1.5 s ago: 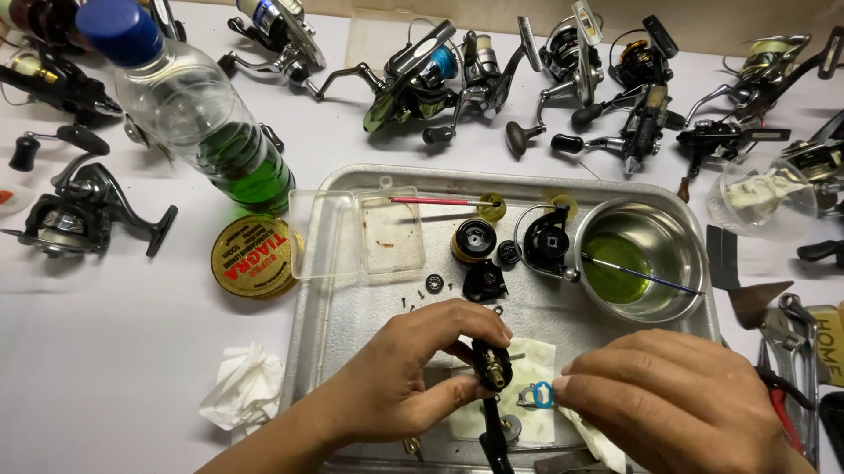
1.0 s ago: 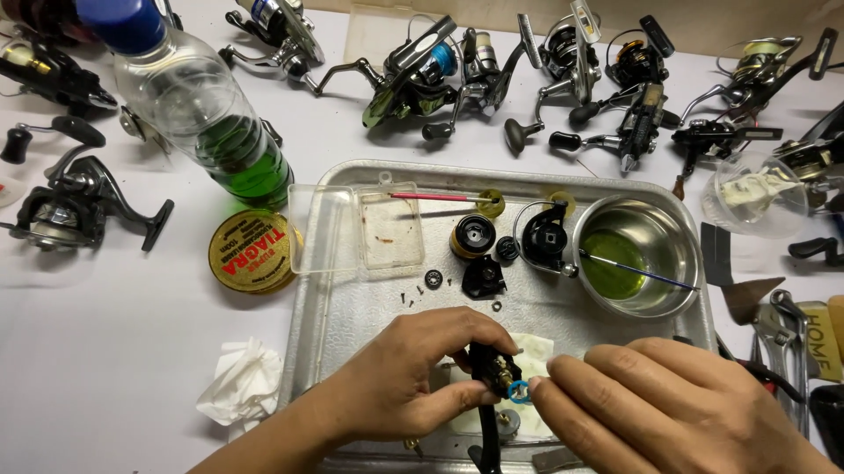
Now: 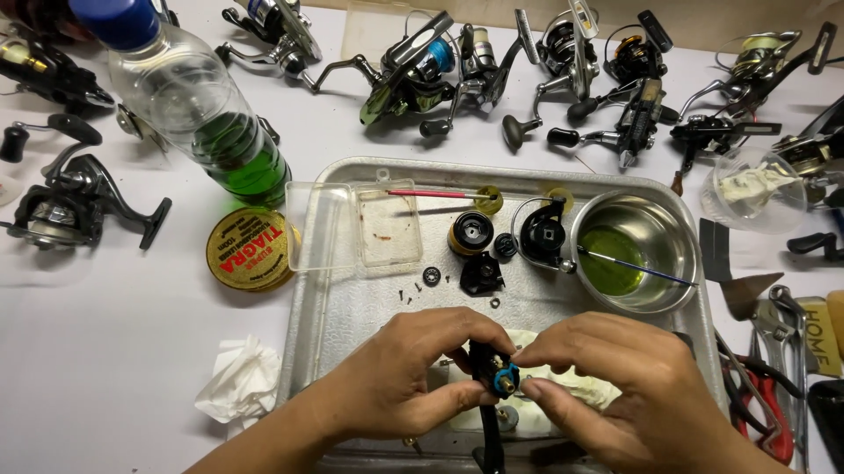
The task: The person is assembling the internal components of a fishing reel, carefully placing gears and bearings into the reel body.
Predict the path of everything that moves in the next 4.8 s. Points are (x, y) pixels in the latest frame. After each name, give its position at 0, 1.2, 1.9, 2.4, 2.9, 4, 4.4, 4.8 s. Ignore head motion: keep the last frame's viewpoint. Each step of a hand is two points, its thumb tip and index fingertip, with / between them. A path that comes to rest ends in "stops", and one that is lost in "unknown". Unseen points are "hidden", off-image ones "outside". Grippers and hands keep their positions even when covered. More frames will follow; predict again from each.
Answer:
black fishing reel body: (491, 369) (490, 377) (488, 370) (489, 379) (490, 381) (459, 341) (470, 355) (476, 368)
small blue ring part: (505, 381) (506, 395) (521, 391) (529, 383) hidden (506, 393) (532, 380) (541, 390)
left hand: (492, 388)/(509, 357) (493, 403)/(506, 359) (486, 393)/(499, 354) (498, 398)/(516, 362) (501, 400)/(513, 369) (483, 359)/(472, 323) (490, 378)/(486, 345) (492, 394)/(499, 362)
right hand: (523, 384)/(520, 364) (517, 383)/(510, 379) (531, 381)/(529, 374) (536, 377)/(527, 364) (556, 368)/(547, 358) (512, 396)/(521, 386) (535, 386)/(543, 389) (541, 399)/(567, 401)

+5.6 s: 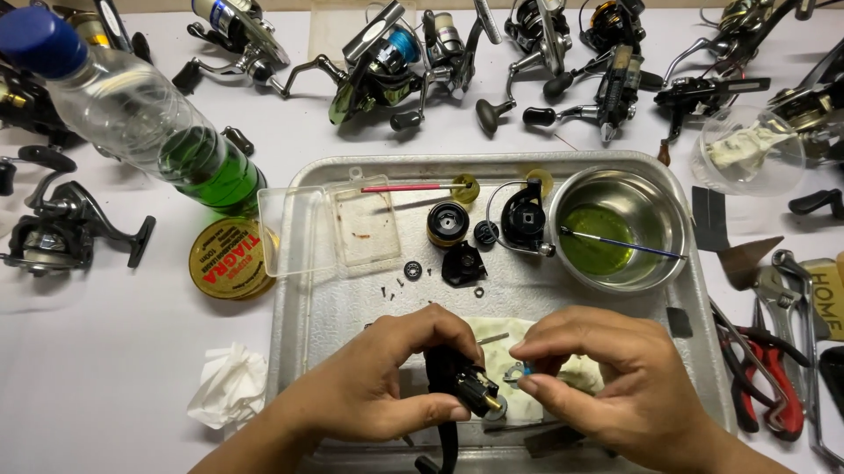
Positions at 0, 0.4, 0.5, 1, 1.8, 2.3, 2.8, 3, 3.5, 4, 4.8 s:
black fishing reel body: (458, 379) (457, 385) (455, 387) (462, 391) (469, 405) (471, 409) (470, 410) (471, 411) (472, 411) (470, 411) (469, 402)
small blue ring part: (525, 371) (523, 373) (522, 374) (519, 377) (514, 375) (506, 393) stops
left hand: (465, 410)/(473, 359) (467, 421)/(478, 363) (467, 424)/(477, 366) (470, 416)/(478, 387) (475, 424)/(484, 404) (479, 428)/(493, 409) (478, 429)/(493, 411) (478, 429)/(492, 410) (478, 428)/(493, 410) (477, 427)/(494, 411) (478, 417)/(492, 399)
right hand: (520, 381)/(515, 352) (509, 405)/(483, 385) (506, 409)/(477, 395) (509, 387)/(502, 366) (513, 391)/(509, 364) (514, 402)/(513, 384) (513, 405)/(508, 390) (513, 406)/(509, 394) (517, 406)/(511, 399) (516, 413)/(511, 394) (512, 407)/(503, 385)

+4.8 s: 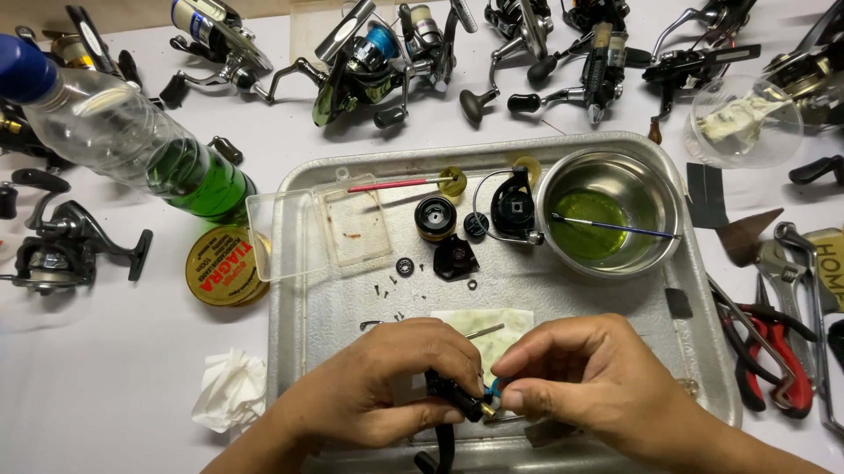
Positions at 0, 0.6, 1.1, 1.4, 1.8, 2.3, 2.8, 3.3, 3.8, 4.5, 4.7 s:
black fishing reel body: (455, 396) (455, 379) (456, 372) (458, 371) (460, 375) (459, 374) (460, 374) (470, 377) (459, 370) (446, 371) (444, 374)
small blue ring part: (494, 388) (499, 368) (497, 364) (500, 370) (491, 380) (481, 371) (477, 380) (486, 378) (472, 371) (450, 377) (450, 380)
crumpled stained tissue: (558, 383) (558, 383) (558, 383) (558, 383) (558, 383) (558, 383) (558, 383) hidden hidden (565, 393) (564, 416)
left hand: (464, 411)/(477, 392) (463, 386)/(476, 368) (459, 377)/(474, 359) (457, 380)/(475, 363) (462, 379)/(477, 362) (466, 385)/(467, 364) (469, 393)/(458, 357) (476, 391)/(474, 367) (466, 391)/(474, 354) (463, 401)/(462, 353) (462, 406)/(461, 361)
right hand: (506, 398)/(497, 377) (508, 367)/(499, 353) (508, 373)/(492, 349) (511, 375)/(506, 357) (500, 390)/(496, 365) (486, 390)/(491, 371) (492, 399)/(493, 378) (490, 388)/(497, 366) (510, 388)/(499, 361) (580, 389)/(563, 369) (587, 420)/(572, 397)

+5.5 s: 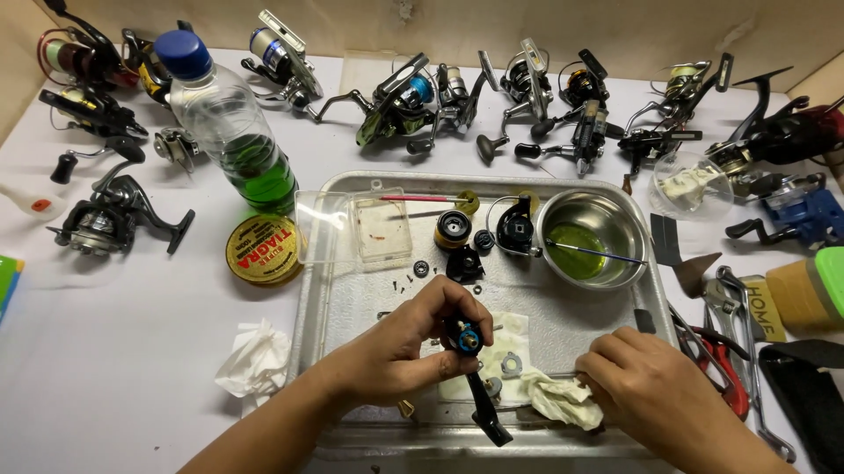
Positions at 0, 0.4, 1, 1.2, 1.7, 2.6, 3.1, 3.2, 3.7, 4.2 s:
black fishing reel body: (462, 337) (457, 331) (453, 318) (468, 312) (469, 299) (472, 304) stops
small blue ring part: (468, 340) (464, 332) (458, 320) (476, 314) (476, 303) (477, 307) (480, 307) stops
pink-handled screwdriver: (570, 374) (584, 370) (641, 348) (700, 320) (647, 272) (600, 280) (594, 279) (593, 279) (600, 286) (601, 292)
left hand: (475, 361)/(475, 326) (471, 354)/(473, 320) (463, 342)/(469, 305) (478, 338)/(483, 301) (482, 319)/(486, 289) (480, 326)/(488, 296) stops
right hand: (587, 375)/(584, 370) (592, 376)/(593, 367) (657, 370)/(639, 335) (699, 347)/(747, 294) (651, 302)/(676, 280) (605, 325)/(627, 309) (600, 331)/(630, 314) (601, 320)/(625, 307) (614, 334)/(637, 317) (615, 348)/(637, 325)

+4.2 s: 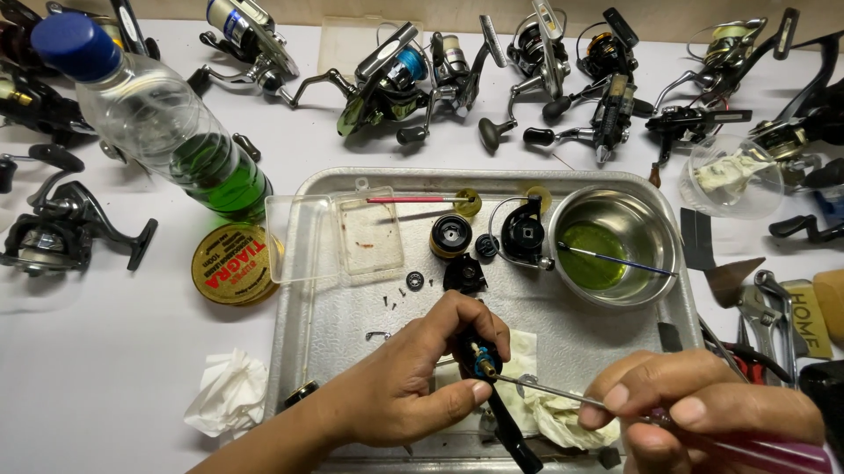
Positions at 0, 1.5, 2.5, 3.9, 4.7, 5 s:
black fishing reel body: (476, 358) (483, 375) (479, 391) stops
small blue ring part: (485, 363) (493, 383) (491, 401) (490, 392) hidden hidden
pink-handled screwdriver: (653, 417) (633, 395) (551, 410) (631, 430) (594, 448) (597, 456)
left hand: (485, 385)/(496, 342) (491, 403)/(500, 356) (486, 423)/(496, 375) (483, 416)/(501, 374) (489, 416)/(499, 391) (489, 418)/(499, 391)
right hand: (653, 430)/(687, 413) (651, 444)/(675, 429) (512, 416)/(499, 384) (665, 455)/(679, 437) outside outside

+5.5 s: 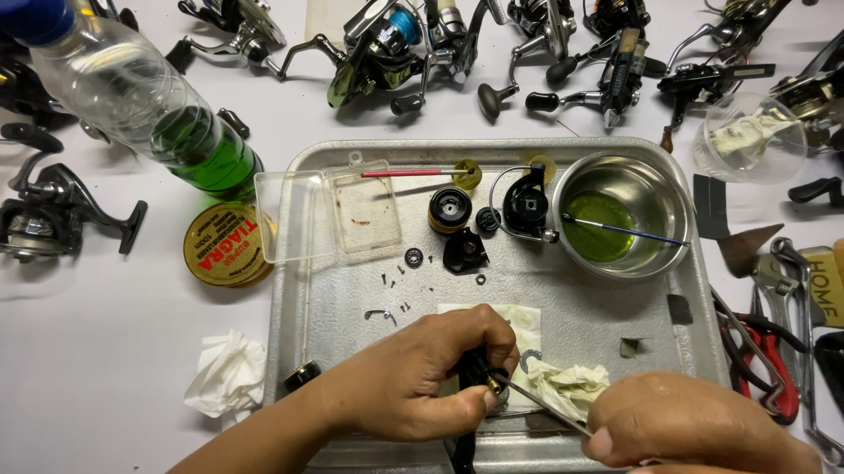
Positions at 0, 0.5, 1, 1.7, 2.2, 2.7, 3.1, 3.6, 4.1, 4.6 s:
black fishing reel body: (480, 375) (480, 373) (494, 371) (497, 366) (495, 365) (466, 348) (446, 348) (469, 395) (458, 388) (466, 382)
small blue ring part: hidden hidden (515, 375) (509, 372) (499, 371) (463, 348) (444, 348) (483, 397) (476, 390) (481, 384)
pink-handled screwdriver: (587, 432) (597, 426) (621, 445) (660, 431) (762, 416) (529, 371) (515, 384) (515, 400) stops
thin red brush: (414, 172) (414, 172) (414, 172) (414, 172) (414, 172) (414, 172) (414, 172) (414, 172) (395, 166) (457, 134)
left hand: (484, 397)/(499, 369) (493, 395)/(494, 364) (506, 407)/(499, 360) (503, 399)/(502, 342) (495, 395)/(508, 348) (450, 373)/(466, 318) (444, 379)/(448, 320) (470, 424)/(488, 380) (460, 419)/(478, 370) (460, 413)/(481, 362)
right hand: outside outside/(628, 471) outside outside/(755, 469) outside/(802, 406) (505, 374)/(537, 366) (510, 389)/(524, 374) (436, 164)/(445, 173) (422, 173)/(412, 167) (461, 144)/(456, 146)

